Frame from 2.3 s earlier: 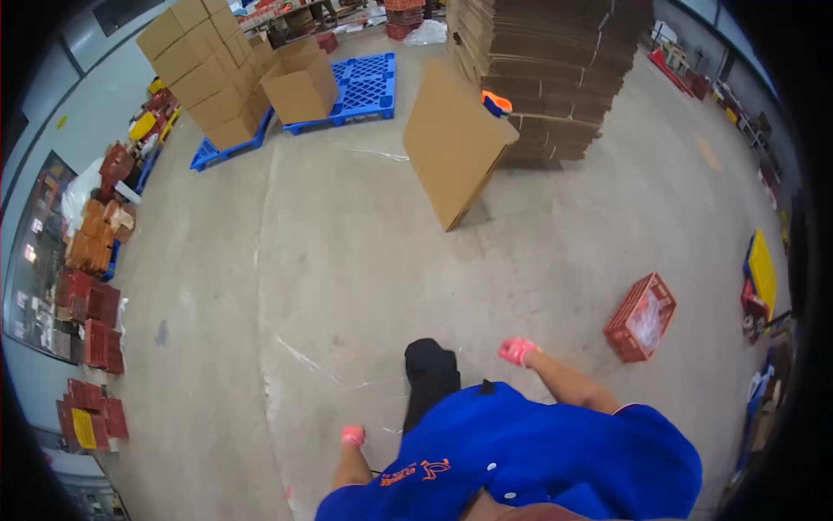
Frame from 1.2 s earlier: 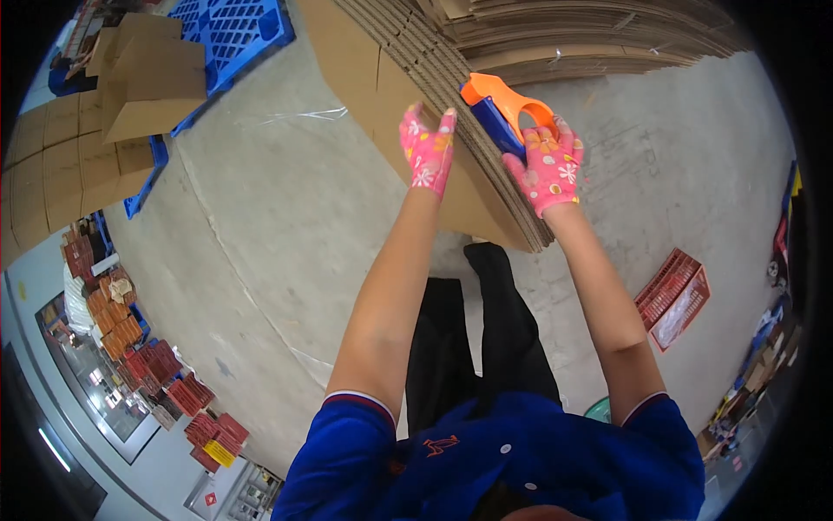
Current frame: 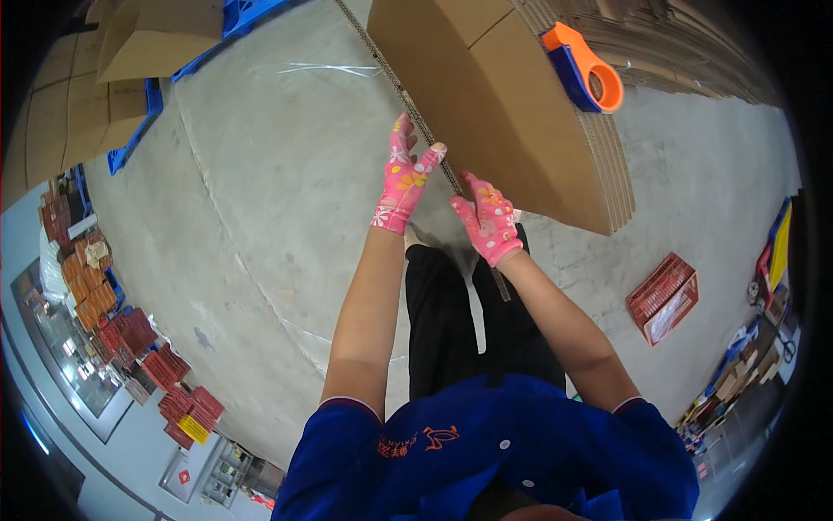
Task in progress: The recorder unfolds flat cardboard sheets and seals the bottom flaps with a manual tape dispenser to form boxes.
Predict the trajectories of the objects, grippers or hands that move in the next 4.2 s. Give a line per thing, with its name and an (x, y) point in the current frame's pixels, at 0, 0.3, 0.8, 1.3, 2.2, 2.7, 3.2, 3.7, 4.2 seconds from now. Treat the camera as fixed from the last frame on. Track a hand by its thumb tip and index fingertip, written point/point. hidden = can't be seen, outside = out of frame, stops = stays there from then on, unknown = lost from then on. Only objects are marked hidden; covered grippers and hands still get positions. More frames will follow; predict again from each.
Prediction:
brown cardboard box: (423, 137) (426, 140) (430, 124) (438, 128) (371, 197) (359, 190) (358, 192) (372, 195) (382, 188)
left hand: (444, 150)/(402, 117) (427, 159)/(393, 127) (460, 154)/(416, 125) (460, 145)/(405, 115) (342, 285)/(330, 279) (275, 257)/(258, 254) (266, 261)/(265, 258) (285, 274)/(272, 268) (290, 276)/(278, 270)
right hand: (454, 203)/(469, 175) (458, 207)/(471, 178) (478, 196)/(476, 181) (485, 191)/(507, 165) (464, 176)/(475, 147) (427, 254)/(428, 239) (418, 247)/(418, 212) (371, 248)/(394, 217) (342, 192)/(333, 170)

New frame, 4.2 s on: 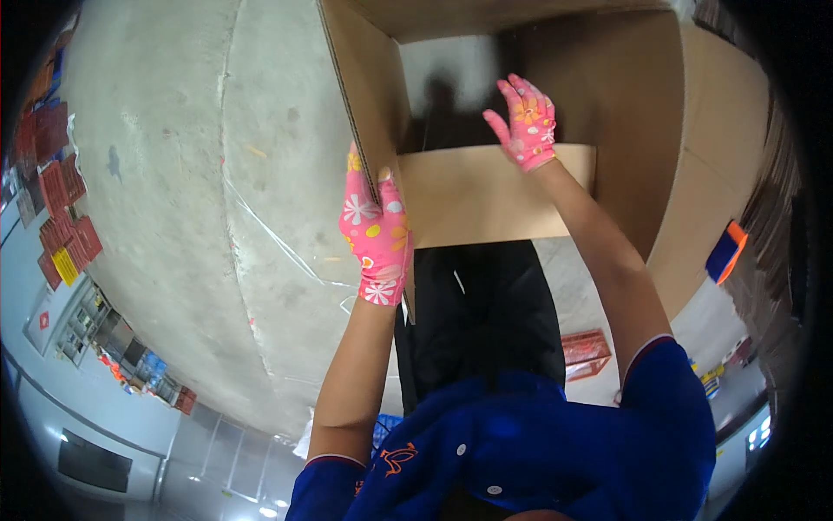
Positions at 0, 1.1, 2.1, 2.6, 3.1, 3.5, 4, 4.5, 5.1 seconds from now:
brown cardboard box: (508, 137) (505, 124) (479, 116) (470, 125) (491, 130) (486, 129) (480, 122) (482, 118) (497, 97)
orange and blue tape dispenser: (726, 251) (726, 251) (726, 251) (726, 251) (726, 251) (719, 267) (569, 142) (573, 157) (540, 133)
left hand: (390, 172)/(362, 147) (473, 147)/(457, 105) (490, 55)/(465, 6) (485, 59)/(464, 10) (452, 50)/(442, 11) (461, 54)/(453, 15) (480, 70)/(469, 27) (497, 71)/(486, 30) (510, 72)/(526, 63)
right hand: (488, 112)/(502, 85) (555, 155)/(572, 126) (474, 121)/(514, 101) (495, 18)/(497, 13) (505, 38)/(540, 14) (708, 264)/(721, 280) (542, 159)/(582, 154) (541, 168)/(572, 170) (507, 177)/(529, 149)

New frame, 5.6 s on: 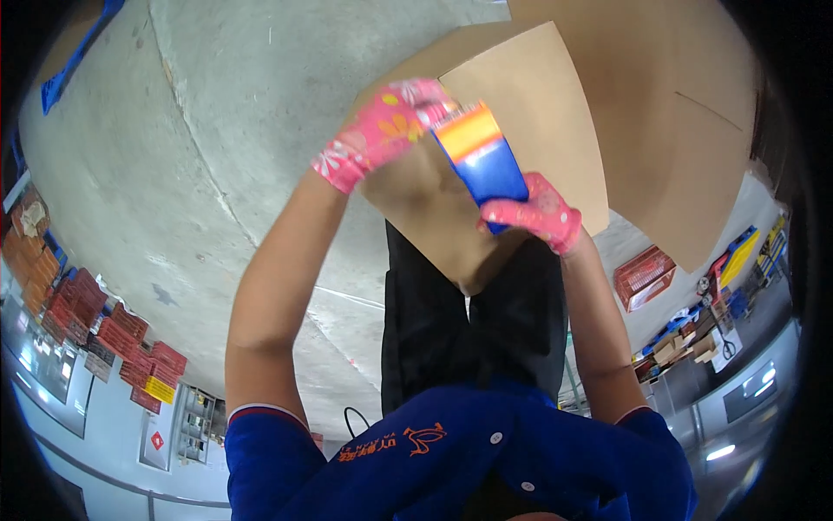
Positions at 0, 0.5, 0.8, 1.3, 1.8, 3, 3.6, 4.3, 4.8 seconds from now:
brown cardboard box: (482, 156) (482, 156) (482, 156) (476, 144) (487, 142) (493, 178) (557, 203) (485, 142) (487, 163)
orange and blue tape dispenser: (482, 159) (484, 140) (483, 139) (481, 138) (503, 187) (497, 242) (502, 247) (481, 199) (524, 199)
left hand: (449, 115)/(452, 107) outside (372, 20)/(364, 21) (431, 67)/(413, 53) (467, 89)/(450, 53) (480, 188)/(486, 150) (461, 189)/(465, 139) (485, 226)/(483, 188) outside
right hand: (484, 211)/(479, 204) (498, 196)/(498, 199) (493, 197)/(497, 199) (491, 191)/(493, 196) (503, 215)/(503, 223) (478, 253)/(481, 260) (482, 258)/(485, 266) (458, 193)/(451, 205) (466, 204)/(468, 203)

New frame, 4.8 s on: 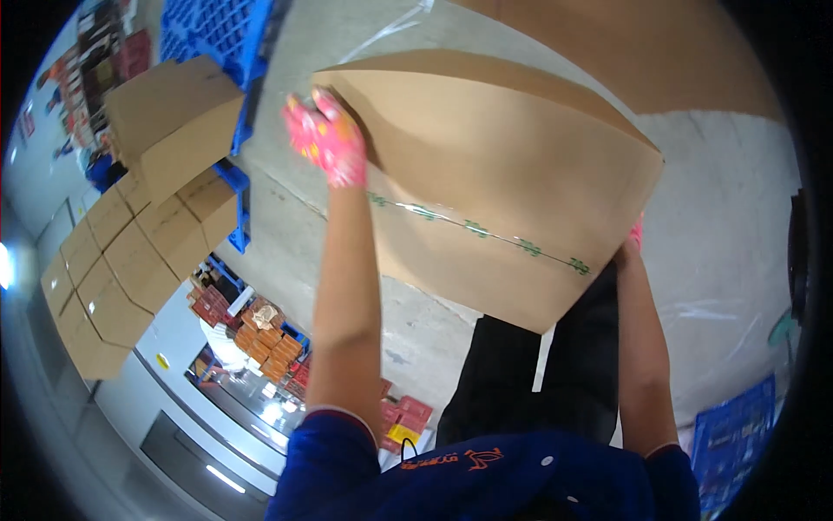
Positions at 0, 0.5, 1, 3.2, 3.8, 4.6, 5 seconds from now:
brown cardboard box: (482, 189) (310, 177) (339, 132) (179, 146) (171, 137) (174, 129) (174, 129)
brown cardboard box: (638, 52) (638, 52) (638, 52) (638, 52) (638, 52) (638, 52) outside
orange and blue tape dispenser: (616, 177) (653, 147) (605, 209) (182, 67) (159, 109) hidden hidden
left hand: (322, 90)/(298, 97) (178, 236)/(205, 195) (332, 230)/(372, 207) (224, 172)/(226, 169) (191, 158)/(199, 148) outside unknown
right hand: (595, 203)/(602, 198) (587, 205)/(585, 182) (610, 215)/(623, 213) (234, 63)/(271, 46) (201, 116)/(238, 100) outside unknown

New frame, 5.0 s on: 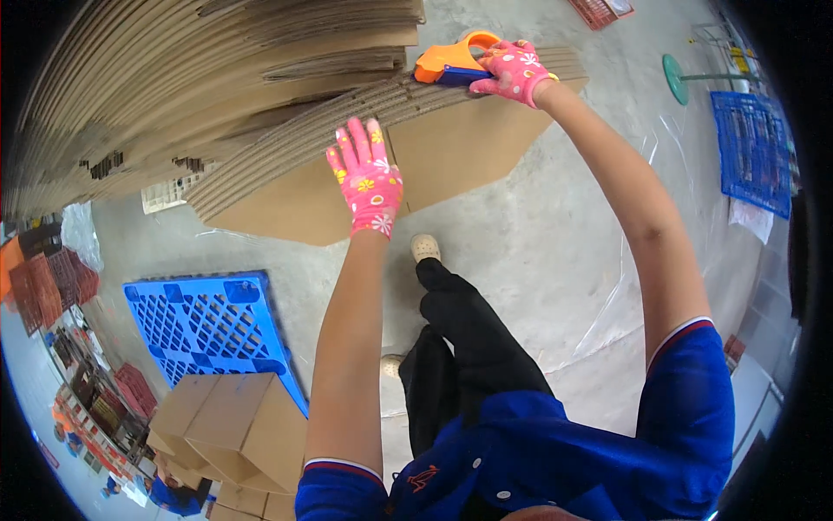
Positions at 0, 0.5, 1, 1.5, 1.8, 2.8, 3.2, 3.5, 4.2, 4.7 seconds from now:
brown cardboard box: (384, 176) (399, 194) (422, 234) (431, 241) (409, 251) (469, 287) (480, 297) (481, 298) (470, 311) (496, 282)
orange and blue tape dispenser: (456, 63) (450, 58) (442, 55) (406, 77) (424, 86) stops
left hand: (390, 165)/(369, 122) (420, 200)/(399, 180) (440, 247)/(423, 253) (430, 256)/(415, 256) (462, 256)/(451, 257) (556, 325)/(545, 323) (555, 330)/(543, 326) (553, 336)/(542, 332) (460, 434)/(453, 428) (510, 369)/(504, 372)
right hand: (475, 90)/(485, 72) (469, 83)/(472, 55) (471, 73)/(459, 37) (438, 81)/(418, 54) (517, 232)/(497, 201) (642, 380)/(629, 378) (728, 373)/(719, 380) (698, 367)/(683, 379) (555, 243)/(550, 240) (598, 269)/(590, 265)

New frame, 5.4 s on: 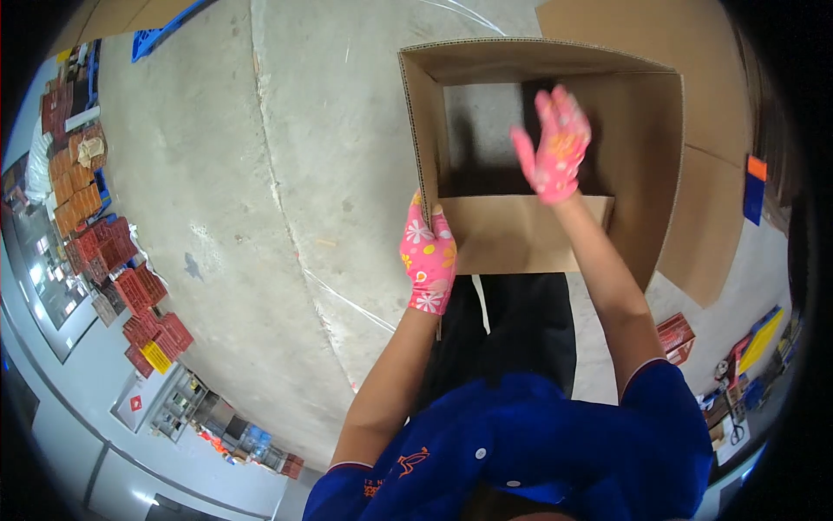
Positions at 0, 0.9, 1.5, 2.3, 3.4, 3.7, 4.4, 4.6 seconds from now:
brown cardboard box: (540, 163) (546, 164) (521, 159) (519, 174) (521, 162) (509, 161) (519, 157) (524, 159)
orange and blue tape dispenser: (755, 189) (755, 189) (755, 189) (755, 189) (755, 189) (755, 189) (656, 182) (587, 194)
left hand: (438, 207)/(420, 189) (510, 194)/(475, 163) (503, 201)/(485, 158) (505, 289)/(502, 296) (535, 159)/(509, 115) (495, 123)/(475, 83) (518, 127)/(507, 64) (538, 133)/(527, 72)
right hand: (517, 129)/(537, 97) (574, 184)/(588, 161) (515, 185)/(540, 156) (518, 62)/(532, 50) (512, 76)/(515, 55) (566, 96)/(598, 74) (633, 204)/(657, 205) (565, 210)/(595, 209)

